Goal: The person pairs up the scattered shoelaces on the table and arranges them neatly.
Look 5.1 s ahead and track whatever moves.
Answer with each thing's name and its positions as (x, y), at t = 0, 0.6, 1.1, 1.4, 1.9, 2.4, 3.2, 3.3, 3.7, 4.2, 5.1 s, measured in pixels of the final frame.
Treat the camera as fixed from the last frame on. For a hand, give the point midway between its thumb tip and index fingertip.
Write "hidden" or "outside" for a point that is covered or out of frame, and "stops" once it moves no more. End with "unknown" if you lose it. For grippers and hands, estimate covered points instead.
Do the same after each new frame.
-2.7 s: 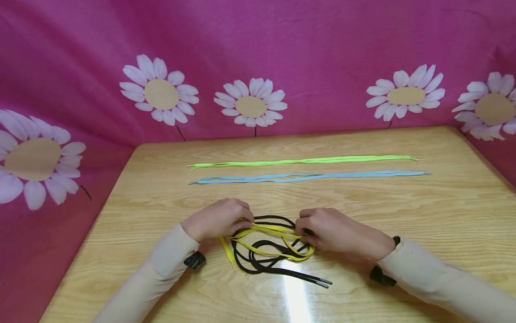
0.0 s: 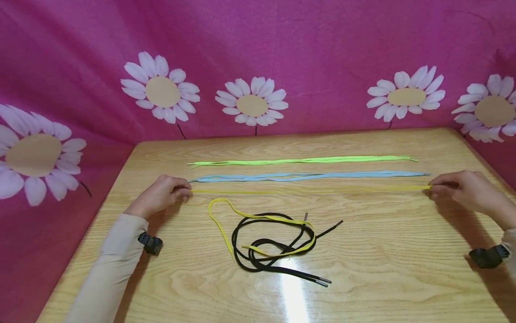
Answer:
yellow flat shoelace: (264, 217) (264, 217) (264, 217) (264, 217) (264, 217) (264, 217) (264, 217) (269, 216) (263, 216) (252, 216) (296, 208)
left hand: (196, 192) (197, 193) (197, 194) (198, 194) (197, 194) (197, 194) (233, 241) (235, 245) (231, 250) (216, 256) unknown
right hand: (428, 187) (428, 185) (429, 185) (429, 185) (428, 186) (429, 186) (296, 227) (282, 236) (257, 244) (265, 237) (377, 148)

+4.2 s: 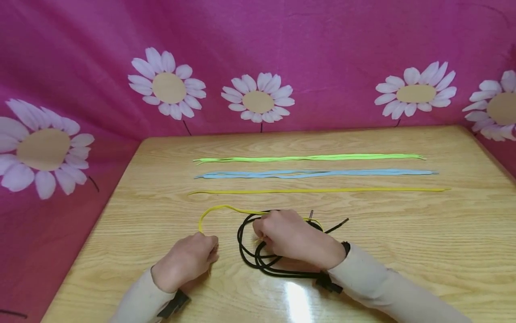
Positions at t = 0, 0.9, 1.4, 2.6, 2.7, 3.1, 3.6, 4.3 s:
yellow flat shoelace: (260, 213) (301, 205) (315, 191) (320, 193) (320, 193) (316, 194) stops
right hand: (270, 234) (386, 146) (441, 160) unknown

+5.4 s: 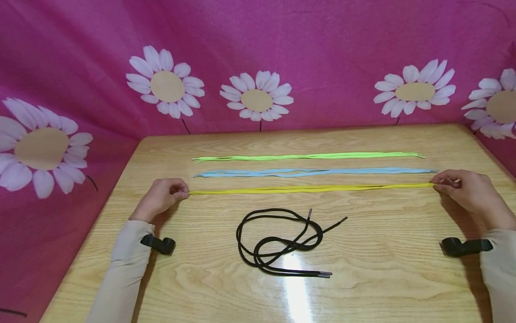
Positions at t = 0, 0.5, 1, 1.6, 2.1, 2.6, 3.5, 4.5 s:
black round shoelace: (263, 216) (263, 216) (263, 216) (263, 216) (264, 217) (276, 224) (321, 210) (309, 199)
black round shoelace: (273, 210) (273, 210) (273, 210) (273, 210) (273, 210) (276, 222) (269, 210) (269, 210)
left hand: (194, 193) (192, 191) (195, 178) (243, 205) (250, 220) (246, 219) (233, 215) (197, 201)
right hand: (430, 183) (435, 180) (413, 174) (333, 203) (317, 227) (334, 228) (397, 214) (421, 198)

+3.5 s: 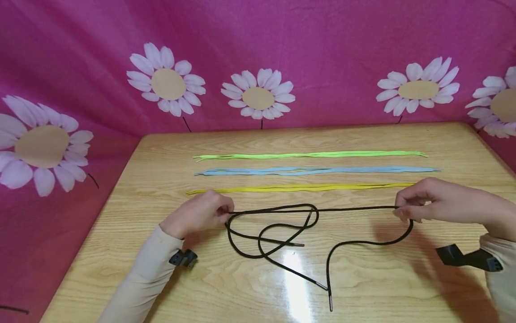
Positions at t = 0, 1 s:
black round shoelace: (322, 209) (310, 197)
left hand: (234, 214) (198, 200)
right hand: (399, 213) (424, 197)

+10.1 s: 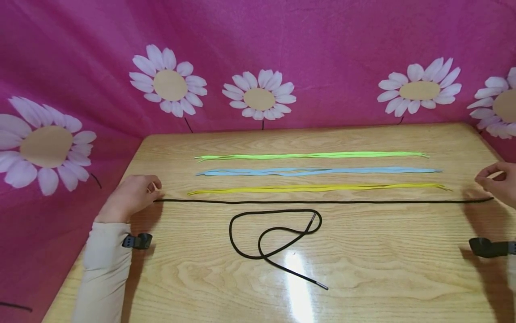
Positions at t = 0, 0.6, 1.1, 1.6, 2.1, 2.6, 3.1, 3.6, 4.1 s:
black round shoelace: (272, 211) (272, 211) (272, 211) (272, 211) (271, 209) (270, 209) (271, 207) (273, 206) (286, 205)
left hand: (170, 191) (215, 205) (246, 240) (252, 252) (250, 249) (234, 246) (251, 251) (260, 251) (227, 210)
right hand: (469, 176) (383, 187) (333, 228) (317, 263) (316, 270) (328, 250) (362, 225) (371, 214) (384, 196)

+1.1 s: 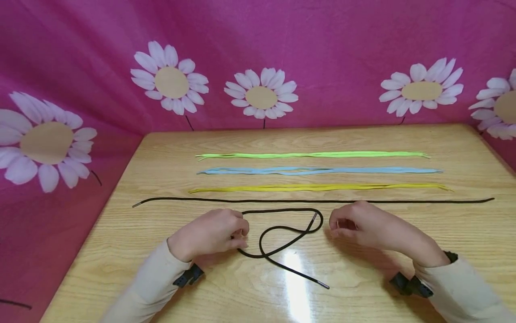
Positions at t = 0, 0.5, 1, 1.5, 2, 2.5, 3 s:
black round shoelace: (272, 210) (273, 210) (272, 208) (271, 208) (272, 206) (274, 205) (287, 204)
left hand: (248, 238) (254, 251) (251, 248) (235, 245) (252, 250) (261, 250) (229, 209)
right hand: (334, 227) (319, 262) (318, 269) (330, 250) (364, 225) (373, 214) (386, 196)

